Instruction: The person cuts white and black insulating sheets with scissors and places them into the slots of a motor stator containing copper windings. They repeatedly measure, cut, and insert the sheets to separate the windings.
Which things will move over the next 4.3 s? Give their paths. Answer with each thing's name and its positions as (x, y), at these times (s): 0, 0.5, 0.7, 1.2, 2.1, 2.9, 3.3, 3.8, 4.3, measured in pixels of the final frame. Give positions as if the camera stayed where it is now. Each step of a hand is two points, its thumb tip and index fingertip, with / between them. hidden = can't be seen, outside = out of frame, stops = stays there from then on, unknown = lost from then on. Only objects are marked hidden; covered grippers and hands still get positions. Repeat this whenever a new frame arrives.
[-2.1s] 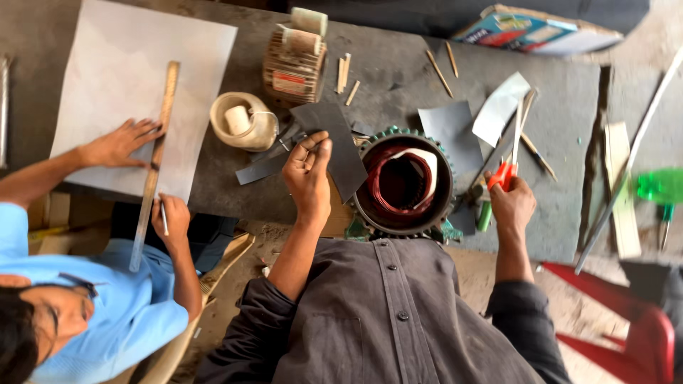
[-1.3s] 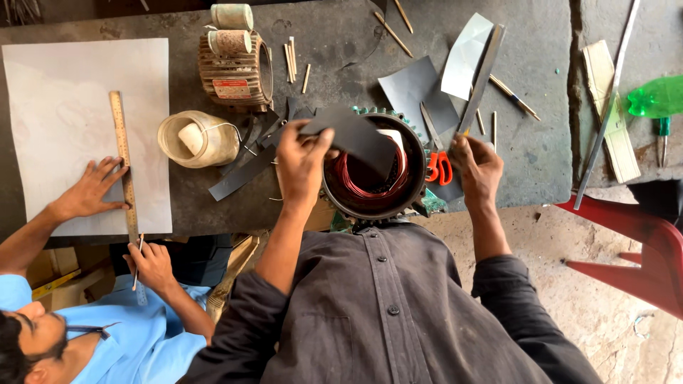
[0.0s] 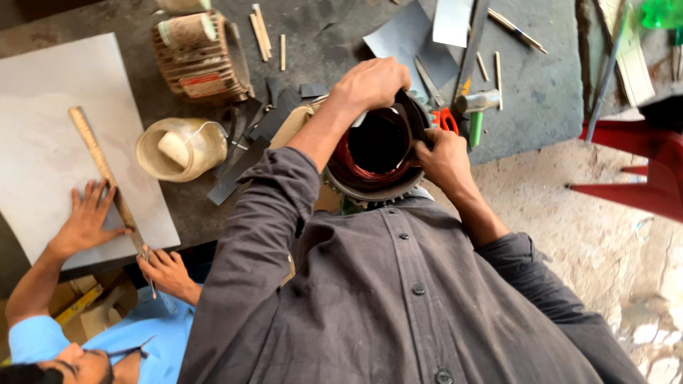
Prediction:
black insulating sheet strip: (414, 113) (406, 133) (402, 130) (399, 133) (392, 124) (381, 126) (376, 125) (372, 122) (364, 126)
left hand: (386, 94)/(403, 91) (381, 109)/(400, 113) (380, 111)/(397, 112) (382, 117)/(392, 121) (374, 120)/(386, 115) (366, 122)/(374, 120) (357, 128)/(362, 123) (363, 131)/(364, 113) (355, 128)/(352, 122)
right hand: (418, 144)/(417, 143) (412, 161)/(409, 158) (410, 157)/(411, 146) (410, 153)/(411, 139) (414, 141)/(402, 124) (406, 136)/(392, 125) (399, 125)/(389, 115) (393, 119)/(384, 116) (387, 122)/(366, 125)

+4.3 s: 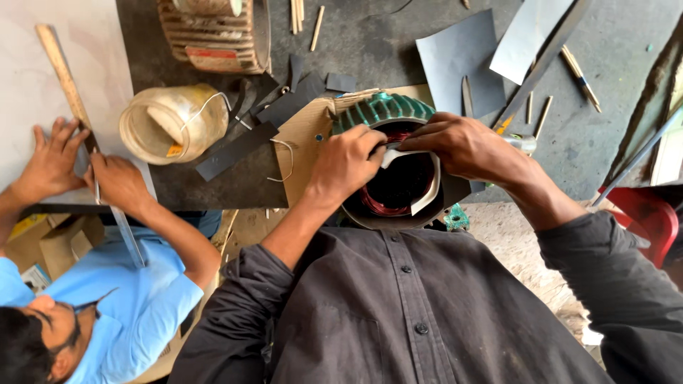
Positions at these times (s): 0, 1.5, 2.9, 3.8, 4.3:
black insulating sheet strip: (395, 146) (396, 142) (444, 154) stops
left hand: (384, 147)/(383, 137) (389, 150)/(391, 137) (422, 135)/(424, 137) (417, 141)/(437, 139) (439, 146)/(427, 145)
right hand: (422, 149)/(398, 146) (414, 146)/(406, 132) (445, 167)/(448, 160) (441, 164)/(442, 147) (441, 155)/(447, 146)

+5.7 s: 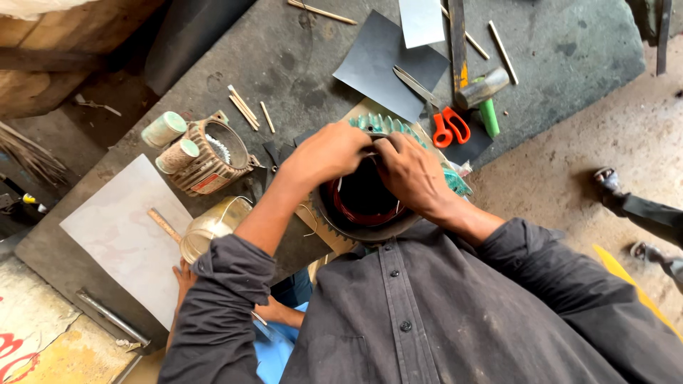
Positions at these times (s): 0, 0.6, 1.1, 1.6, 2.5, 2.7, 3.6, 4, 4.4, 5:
black insulating sheet strip: (372, 148) (356, 162) (360, 161) (371, 153) (367, 148) (370, 146) (348, 158) (346, 149) (349, 153) (335, 158)
left hand: (361, 154)/(363, 151) (349, 186)/(350, 174) (345, 168)/(342, 160) (347, 161)/(348, 164) (344, 154)/(346, 153) (351, 143)/(350, 151) (342, 155)/(342, 143) (339, 152)/(341, 153) (335, 157)/(337, 150) (332, 165)/(327, 157)
right hand: (377, 161)/(379, 150) (383, 164)/(372, 154) (379, 163)/(383, 149) (390, 155)/(391, 155) (389, 166)/(402, 169) (387, 163)/(399, 167) (354, 157)/(331, 150) (348, 154)/(347, 145) (357, 154)/(354, 142) (348, 157)/(346, 152)

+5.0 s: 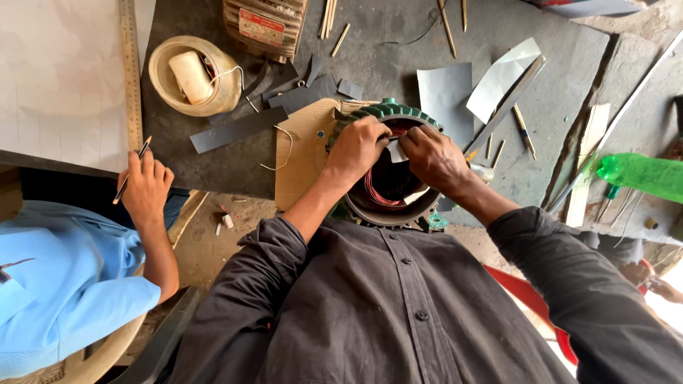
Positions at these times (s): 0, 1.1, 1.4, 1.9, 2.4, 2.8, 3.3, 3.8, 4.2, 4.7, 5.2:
black insulating sheet strip: (394, 139) (417, 136) (412, 132) (426, 142) (406, 132) (410, 132) (394, 122) (412, 122) (418, 116) (431, 108) (427, 117)
white insulating sheet strip: (415, 194) (415, 194) (415, 194) (415, 194) hidden hidden hidden hidden hidden hidden (452, 131)
left hand: (388, 141)/(388, 132) (420, 147)/(406, 136) (414, 144)/(408, 131) (417, 137)/(414, 135) (412, 134)/(417, 129) (413, 132)/(417, 128) (385, 120)/(391, 114) (407, 120)/(412, 115) (421, 111)/(429, 112) (417, 103)/(423, 105) (428, 110)/(429, 112)
right hand: (405, 147)/(405, 142) (425, 138)/(424, 134) (419, 140)/(418, 133) (433, 152)/(429, 142) (409, 149)/(405, 141) (415, 146)/(407, 146) (410, 139)/(404, 140) (425, 144)/(420, 148) (422, 136)/(417, 137) (434, 130)/(430, 121) (439, 133)/(434, 133)

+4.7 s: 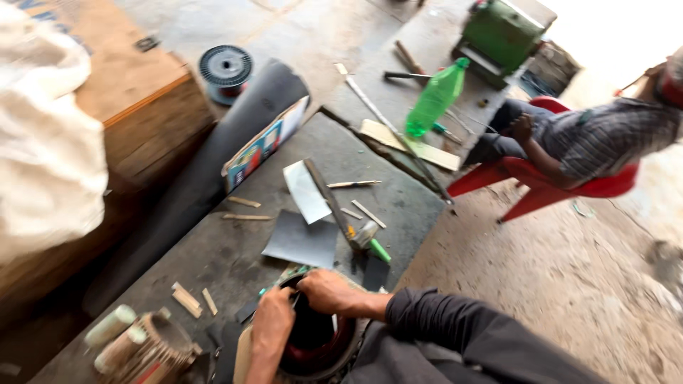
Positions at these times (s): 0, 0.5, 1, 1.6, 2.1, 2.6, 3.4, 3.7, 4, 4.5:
black insulating sheet strip: (293, 288) (298, 294) (304, 285) (316, 273) (310, 276) (307, 276) (309, 280) (304, 295) (303, 308) (303, 300)
white insulating sheet strip: hidden (301, 298) (309, 290) (321, 274) (325, 283) (322, 285) (320, 281) (307, 284) (302, 302) (327, 288)
left hand: (283, 298)/(289, 292) (290, 295)/(294, 292) (293, 293)/(303, 284) (298, 269)/(304, 265) (299, 277)/(301, 270) (294, 277)/(299, 270) (292, 285)/(291, 276) (302, 310)/(297, 300) (310, 328)/(306, 313) (314, 325)/(311, 314)
right hand: (310, 293)/(303, 293) (316, 288)/(317, 289) (320, 292)/(321, 295) (336, 284)/(333, 281) (326, 272)/(328, 272) (330, 283)/(329, 283) (328, 279)/(317, 268) (318, 293)/(301, 285) (316, 293)/(306, 298) (305, 289)/(299, 281)

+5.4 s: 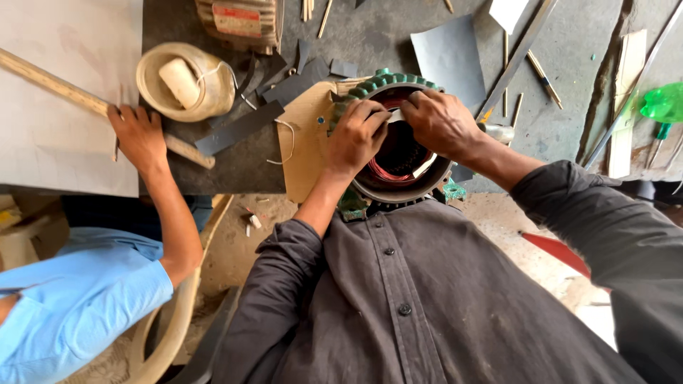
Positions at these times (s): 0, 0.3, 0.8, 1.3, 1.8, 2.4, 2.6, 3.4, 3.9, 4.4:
black insulating sheet strip: (394, 112) (398, 115) (444, 111) (438, 104) (429, 113) (450, 120) (457, 120) (457, 131) (453, 121) (454, 106)
white insulating sheet strip: (422, 163) (432, 153) (456, 118) (448, 116) (548, 121) (501, 98) stops
left hand: (384, 125)/(387, 115) (385, 127)/(389, 115) (434, 100)/(439, 92) (428, 95)/(436, 90) (420, 108)/(426, 98) (435, 108)/(432, 112) (443, 103)/(447, 109) (447, 110)/(449, 116) (439, 92)/(442, 93) (441, 104)/(445, 94)
right hand: (408, 115)/(412, 111) (411, 109)/(408, 107) (459, 133)/(458, 129) (453, 118)/(456, 136) (544, 134)/(537, 151) (445, 132)/(453, 136) (450, 124)/(449, 130) (455, 145)/(454, 150) (452, 139)/(455, 138) (449, 111)/(450, 104)

